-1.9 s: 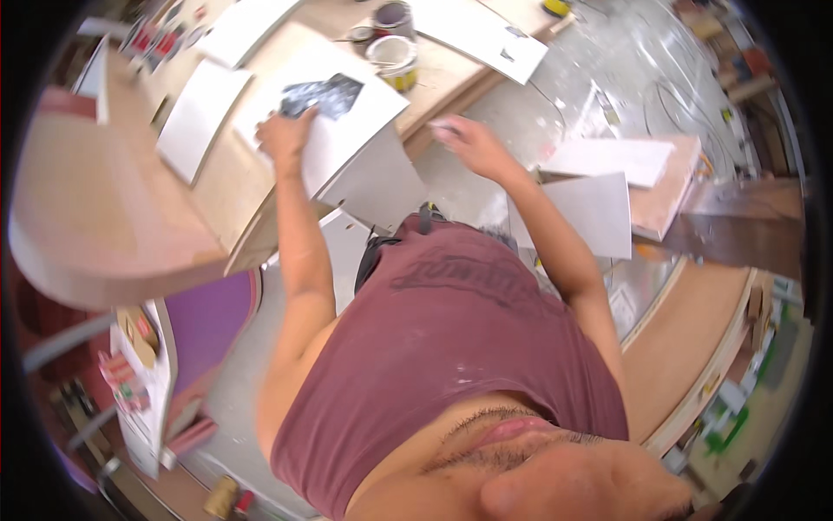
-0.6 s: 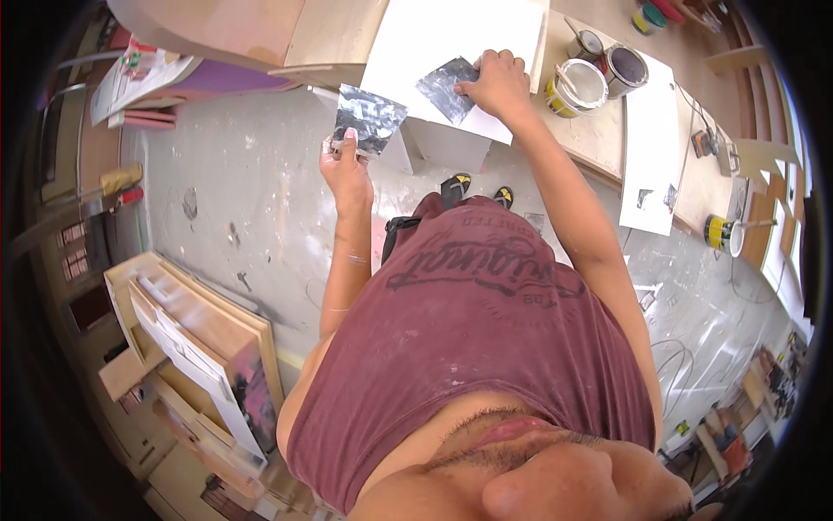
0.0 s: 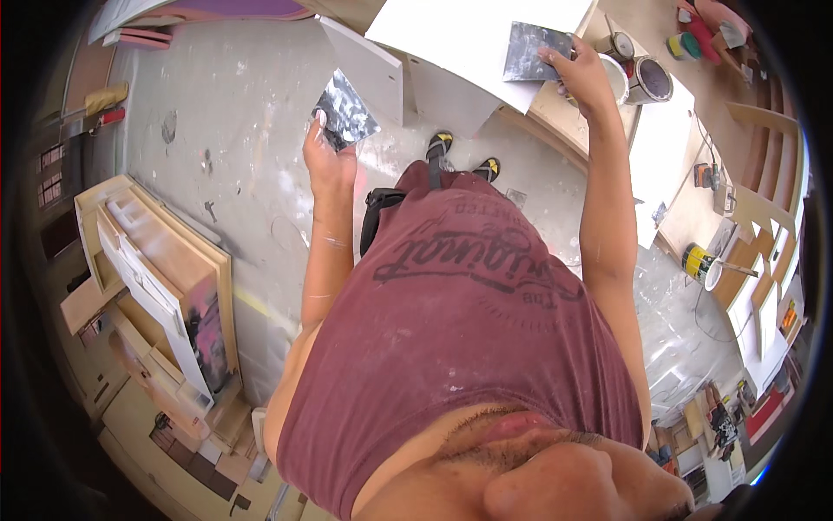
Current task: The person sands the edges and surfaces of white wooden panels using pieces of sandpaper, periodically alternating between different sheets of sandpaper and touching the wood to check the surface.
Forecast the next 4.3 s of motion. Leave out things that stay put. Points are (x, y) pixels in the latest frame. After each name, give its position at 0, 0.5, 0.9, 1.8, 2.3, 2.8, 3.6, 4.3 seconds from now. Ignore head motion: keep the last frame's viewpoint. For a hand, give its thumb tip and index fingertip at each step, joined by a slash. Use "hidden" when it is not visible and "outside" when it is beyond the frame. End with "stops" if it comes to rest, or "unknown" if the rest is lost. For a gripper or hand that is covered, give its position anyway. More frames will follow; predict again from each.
putty-smeared metal scraper with black grip: (345, 112) (347, 97) (347, 92) (352, 55) (352, 51) (349, 55) (346, 55) (352, 51)
gray metal scraper with black grip: (536, 53) (472, 77) (488, 93) (477, 65) (411, 48) (427, 12) outside (428, 7)
left hand: (320, 112)/(328, 98) (325, 87)/(336, 77) (329, 81)/(343, 76) (350, 47)/(366, 50) (352, 47)/(370, 49) stops
right hand: (542, 54)/(546, 48) (473, 78)/(488, 67) (487, 90)/(510, 79) (470, 59)/(493, 58) (407, 43)/(433, 38) (432, 1)/outside outside outside

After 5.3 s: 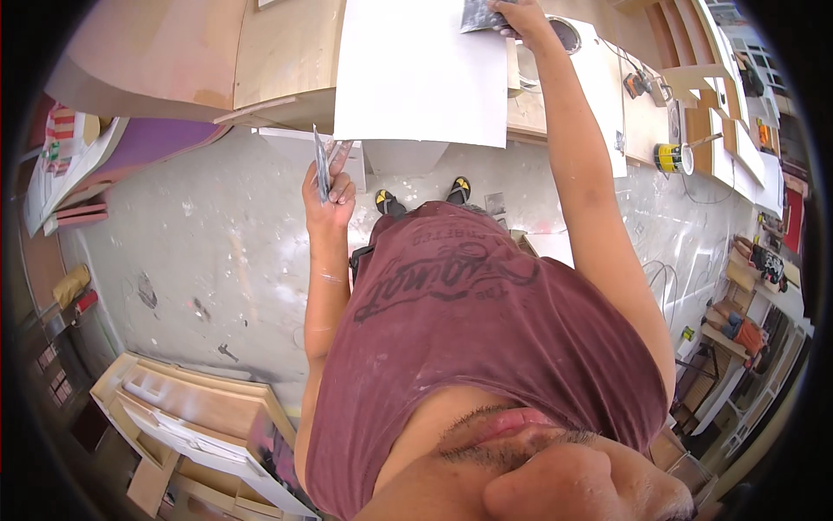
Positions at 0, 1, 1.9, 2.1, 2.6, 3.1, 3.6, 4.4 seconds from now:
putty-smeared metal scraper with black grip: (321, 164) (402, 81) (404, 83) (408, 82) (396, 72) (389, 63) stops
gray metal scraper with black grip: (484, 14) (425, 2) outside outside (486, 44) (502, 87) (457, 118) (525, 155)
left hand: (314, 161)/(332, 144) (409, 56)/(373, 24) (413, 54)/(376, 23) (416, 54)/(379, 24) (401, 43)/(368, 21) (388, 38)/(371, 25) (392, 36)/(373, 22) (401, 36)/(382, 17)
right hand: (493, 11)/(492, 11) outside outside outside (485, 32)/(485, 21) (507, 85)/(506, 71) (453, 113)/(465, 100) (527, 162)/(529, 154)

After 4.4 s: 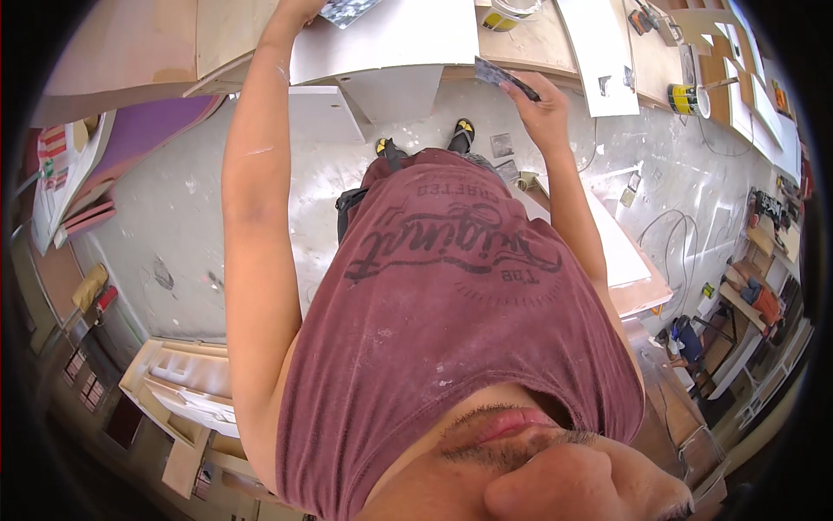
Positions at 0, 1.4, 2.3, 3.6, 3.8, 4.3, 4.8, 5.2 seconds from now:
putty-smeared metal scraper with black grip: (348, 10) (370, 15) outside (371, 8) (374, 5) (271, 76) (339, 113) (464, 115)
gray metal scraper with black grip: (504, 78) (347, 83) (463, 104) outside outside (513, 21) (507, 31) outside
square white wooden panel: (388, 26) (388, 26) (388, 26) (388, 26) (388, 26) outside outside outside
left hand: outside outside outside outside outside (261, 45)/(269, 46) (327, 75)/(334, 83) (464, 76)/(467, 79)
right hand: (506, 85)/(508, 76) (352, 88)/(348, 78) (469, 95)/(469, 93) outside outside (510, 7)/(504, 5) (499, 11)/(507, 12) outside

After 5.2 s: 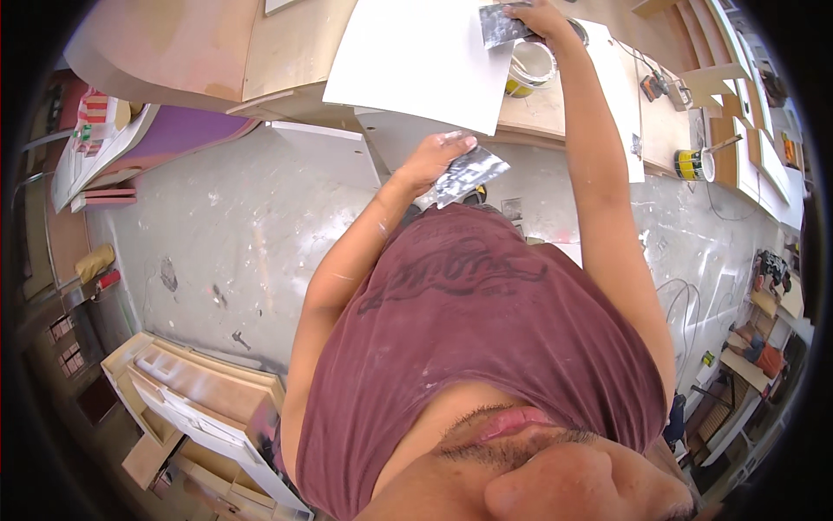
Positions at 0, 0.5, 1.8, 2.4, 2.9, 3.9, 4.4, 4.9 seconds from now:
putty-smeared metal scraper with black grip: (467, 176) (387, 64) (396, 64) (399, 62) (398, 64) (398, 172) (409, 170) (416, 144)
gray metal scraper with black grip: (504, 23) (498, 23) (453, 8) (455, 6) (446, 7) (414, 44) (467, 49) (493, 120)
square white wooden panel: (419, 55) (438, 57) (436, 58) (436, 58) (436, 58) (431, 71) stops
left hand: (471, 140)/(475, 143) (372, 38)/(348, 37) (381, 37)/(355, 37) (387, 36)/(359, 34) (386, 41)/(357, 43) (379, 140)/(404, 136) (408, 121)/(432, 123) (424, 103)/(424, 123)
right hand: (508, 14)/(506, 16) (505, 4)/(514, 3) outside outside outside (406, 24)/(413, 20) (460, 27)/(461, 15) (491, 114)/(494, 84)

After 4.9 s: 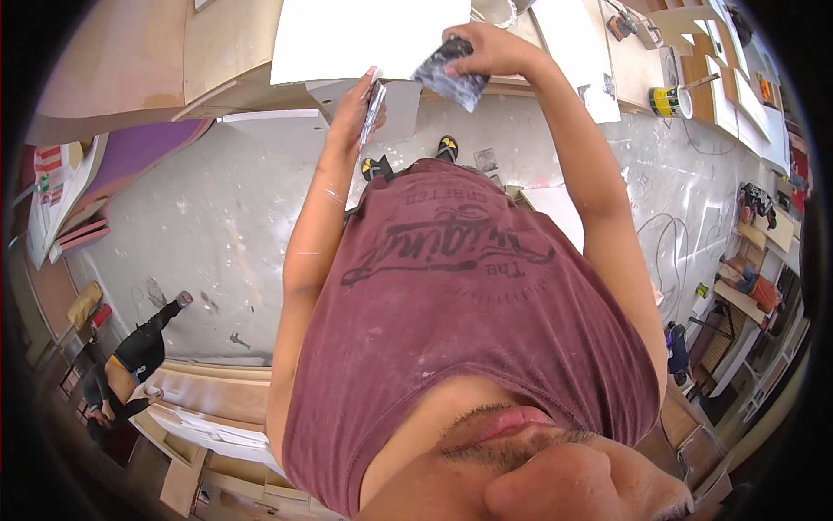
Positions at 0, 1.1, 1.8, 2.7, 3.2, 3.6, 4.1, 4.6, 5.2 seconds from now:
putty-smeared metal scraper with black grip: (371, 113) (387, 98) hidden (344, 3) (353, 10) (301, 25) (292, 109) (309, 199) (234, 298)
gray metal scraper with black grip: (452, 74) (450, 77) (334, 79) (396, 84) outside outside (495, 22) (480, 61) outside
square white wooden panel: (371, 33) (383, 26) (395, 35) (393, 20) (400, 7) (384, 12) (387, 17) (374, 60) (254, 136)
left hand: (373, 69)/(376, 89) (387, 58)/(394, 76) outside outside outside outside (294, 69)/(309, 78) (306, 149)/(313, 147) (196, 273)/(210, 270)
right hand: (448, 68)/(447, 36) (462, 84)/(458, 72) (357, 83)/(348, 71) (397, 80)/(403, 70) outside outside (488, 6)/(487, 8) (474, 45)/(474, 38) outside

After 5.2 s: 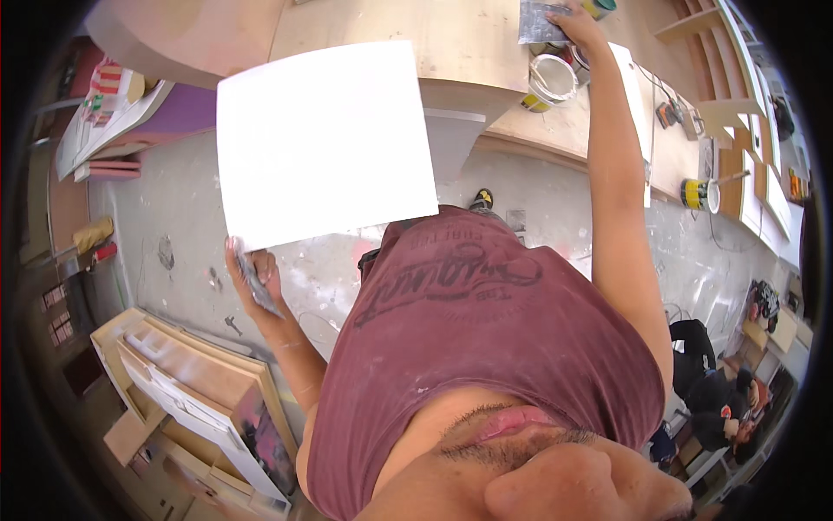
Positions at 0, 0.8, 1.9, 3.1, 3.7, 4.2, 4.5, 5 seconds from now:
putty-smeared metal scraper with black grip: (256, 283) (309, 391) (348, 144) (409, 161) (379, 155) (362, 223) (384, 257) (454, 134)
gray metal scraper with black grip: (543, 21) (327, 61) (534, 193) (525, 128) (592, 146) (543, 79) (529, 93) (556, 77)
square white wooden panel: (325, 141) (283, 268) (423, 46) (443, 51) stops
left hand: (227, 247)/(241, 249) (275, 379)/(283, 371) (335, 102)/(340, 111) (385, 140)/(386, 126) (358, 140)/(354, 126) (347, 222)/(341, 216) (372, 257)/(362, 257) (431, 126)/(421, 119)
right hand: (548, 10)/(559, 3) (320, 50)/(312, 38) (538, 197)/(537, 185) (541, 135)/(551, 122) (605, 146)/(608, 143) (554, 83)/(549, 78) (538, 89)/(537, 91) (566, 84)/(560, 77)

